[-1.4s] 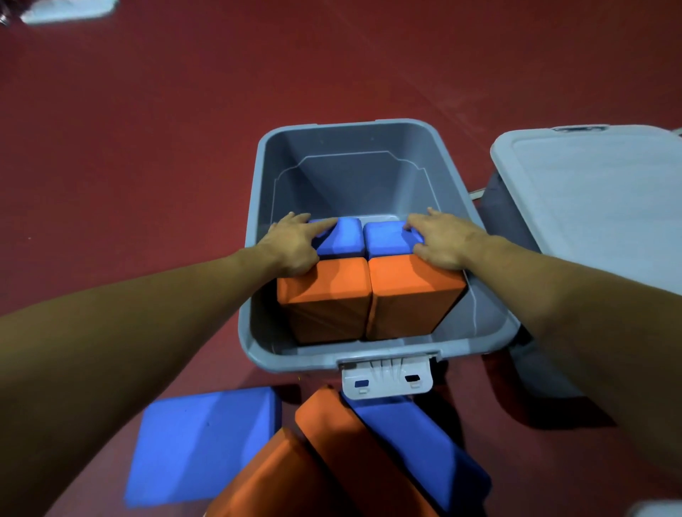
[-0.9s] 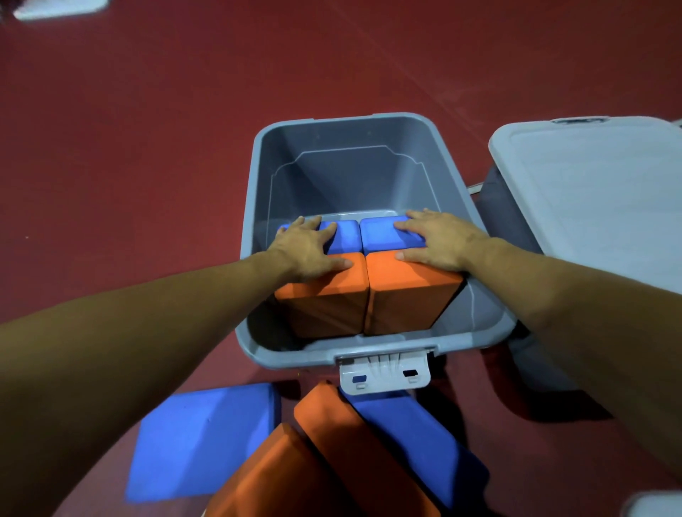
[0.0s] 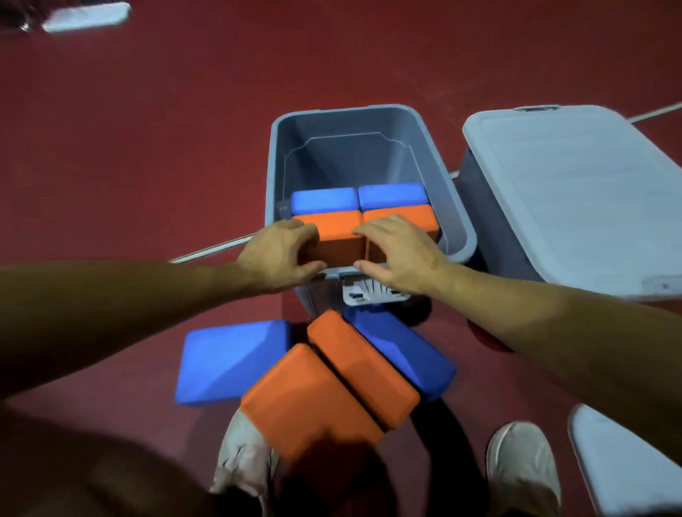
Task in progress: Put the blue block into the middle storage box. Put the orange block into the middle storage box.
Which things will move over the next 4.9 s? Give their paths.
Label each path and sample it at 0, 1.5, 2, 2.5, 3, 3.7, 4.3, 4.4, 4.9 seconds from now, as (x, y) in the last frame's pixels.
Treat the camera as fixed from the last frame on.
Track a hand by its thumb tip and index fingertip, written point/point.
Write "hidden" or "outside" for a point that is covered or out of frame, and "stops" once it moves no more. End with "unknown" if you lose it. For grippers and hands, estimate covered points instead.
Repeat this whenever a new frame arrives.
orange foam block: (309, 410) hidden hidden (244, 315) (240, 192) (314, 82) (318, 127) (319, 142) (330, 166)
orange foam block: (362, 368) hidden (399, 401) (360, 379) (374, 242) (412, 93) (381, 117) (382, 129) (388, 161)

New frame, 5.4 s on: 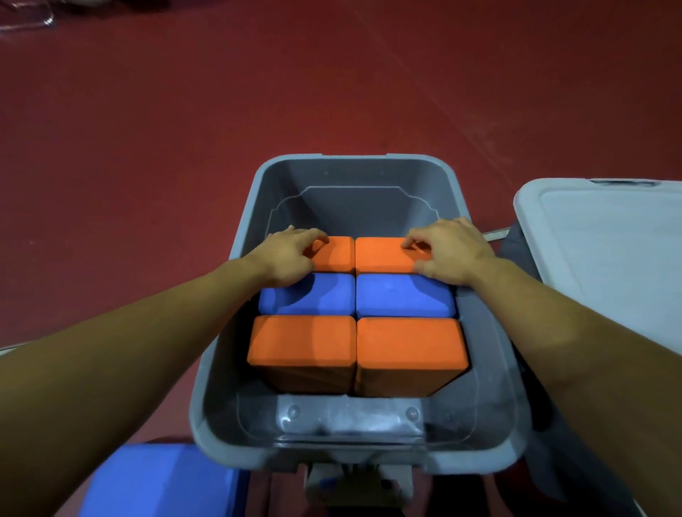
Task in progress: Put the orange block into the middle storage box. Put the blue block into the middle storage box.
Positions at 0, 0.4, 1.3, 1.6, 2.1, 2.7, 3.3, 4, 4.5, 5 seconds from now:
orange foam block: (325, 255) (329, 255) (311, 255) stops
blue foam block: (160, 483) (160, 483) (160, 483) (160, 483) (166, 500) (167, 500) outside outside outside outside
left hand: (308, 264)/(324, 236) (335, 274)/(327, 239) (126, 354)/(127, 316) (87, 455)/(83, 408) (118, 505)/(98, 455) outside/(112, 444) outside/(205, 487) outside/(276, 497) outside outside
right hand: (415, 263)/(403, 243) (409, 266)/(405, 248) (121, 386)/(126, 316) (71, 484)/(72, 411) outside/(151, 440) outside/(201, 460) outside outside outside outside

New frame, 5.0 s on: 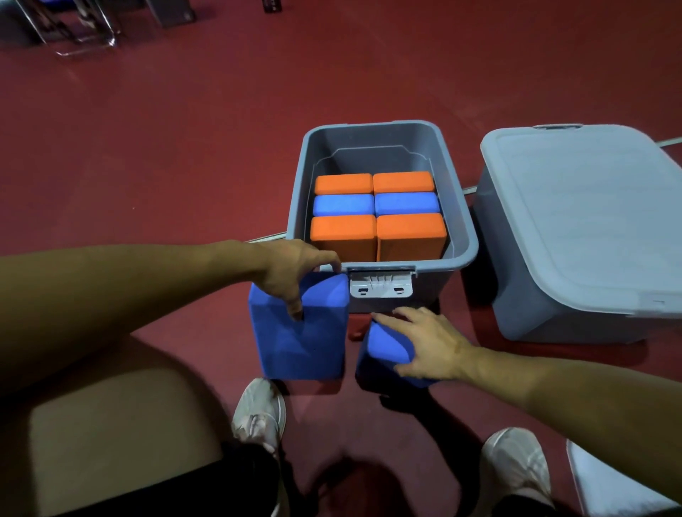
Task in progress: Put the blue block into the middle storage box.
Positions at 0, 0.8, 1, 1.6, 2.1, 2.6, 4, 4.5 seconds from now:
blue foam block: (302, 327) (266, 284) (264, 228) (299, 59) (346, 102) (347, 150) (348, 169) (348, 169)
blue foam block: (391, 357) (392, 300) (393, 259) (407, 66) (408, 105) (400, 152) (397, 167) (397, 167)
left hand: (300, 322)/(337, 272) (266, 254)/(308, 207) (256, 197)/(302, 137) (292, 39)/outside (339, 94)/(359, 58) (342, 150)/(356, 121) (370, 176)/(361, 163) (369, 178)/(356, 162)
right hand: (394, 370)/(377, 308) (388, 280)/(368, 238) (397, 221)/(375, 178) (416, 44)/outside (418, 101)/(410, 56) (406, 152)/(399, 122) (389, 179)/(388, 158) (389, 179)/(386, 159)

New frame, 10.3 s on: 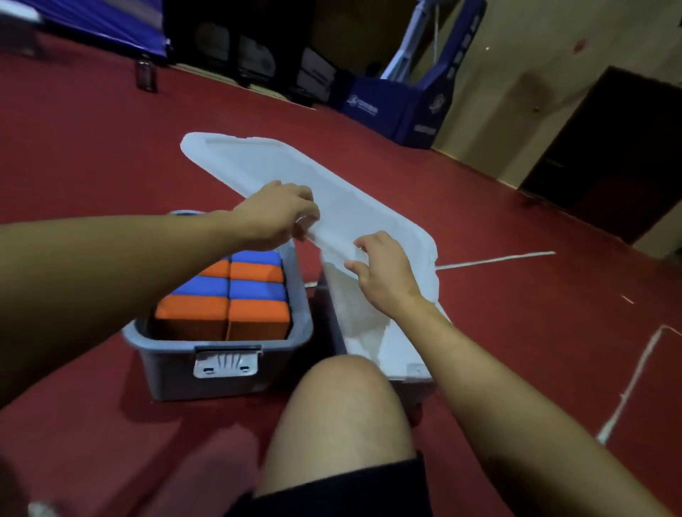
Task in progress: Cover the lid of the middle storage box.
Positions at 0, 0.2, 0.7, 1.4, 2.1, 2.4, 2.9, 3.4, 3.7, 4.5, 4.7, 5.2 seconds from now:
light gray box lid: (325, 208) (264, 212) (215, 257) (223, 269) (225, 269) (229, 274) (229, 273) (228, 273) (223, 273) (154, 301) (153, 301) (137, 311)
gray plastic storage box: (221, 314) (221, 314) (221, 314) (221, 314) (221, 314) (221, 314) (221, 314) (221, 314) (205, 348) (157, 384) (162, 384) (152, 400)
left hand: (298, 233)/(308, 226) (243, 243)/(251, 238) (185, 284)/(189, 285) (180, 299)/(179, 297) (171, 307)/(163, 300) (155, 312)/(153, 300) (183, 323)/(163, 316) (215, 342)/(198, 333) (206, 330)/(188, 325) (167, 309)/(160, 293) (169, 319)/(162, 303) (188, 329)/(173, 314)
right hand: (349, 260)/(358, 242) (297, 259)/(305, 242) (237, 321)/(247, 301) (230, 353)/(238, 334) (238, 361)/(241, 329) (232, 380)/(228, 342) (238, 368)/(233, 333) (240, 337)/(258, 331) (241, 330)/(277, 314) (150, 362)/(179, 354) (220, 328)/(253, 318) (238, 326)/(258, 330)

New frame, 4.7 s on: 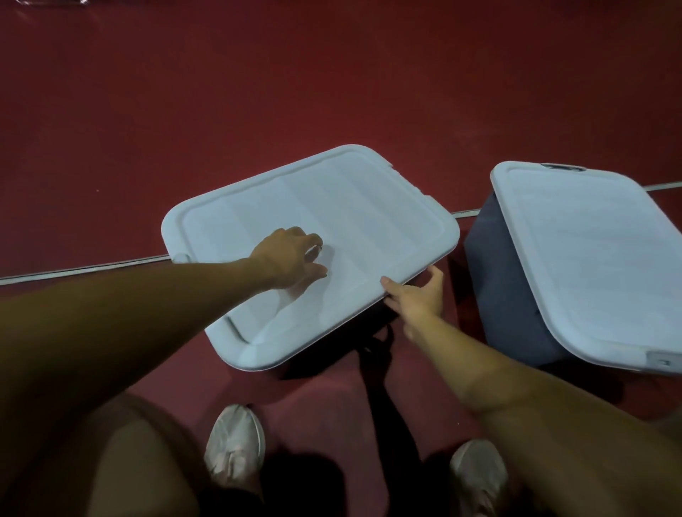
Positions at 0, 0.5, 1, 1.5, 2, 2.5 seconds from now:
light gray box lid: (311, 248) (297, 259) stops
gray plastic storage box: (330, 343) (320, 354) (318, 356) (325, 350) stops
left hand: (328, 268)/(318, 247) (347, 280)/(330, 261) (340, 295)/(322, 252) (340, 288)/(324, 246) (340, 284)/(322, 242) (326, 243)/(310, 198)
right hand: (381, 280)/(415, 268) (400, 279)/(419, 282) (421, 253)/(456, 248) (402, 248)/(444, 220) (391, 247)/(414, 222) (370, 220)/(407, 199)

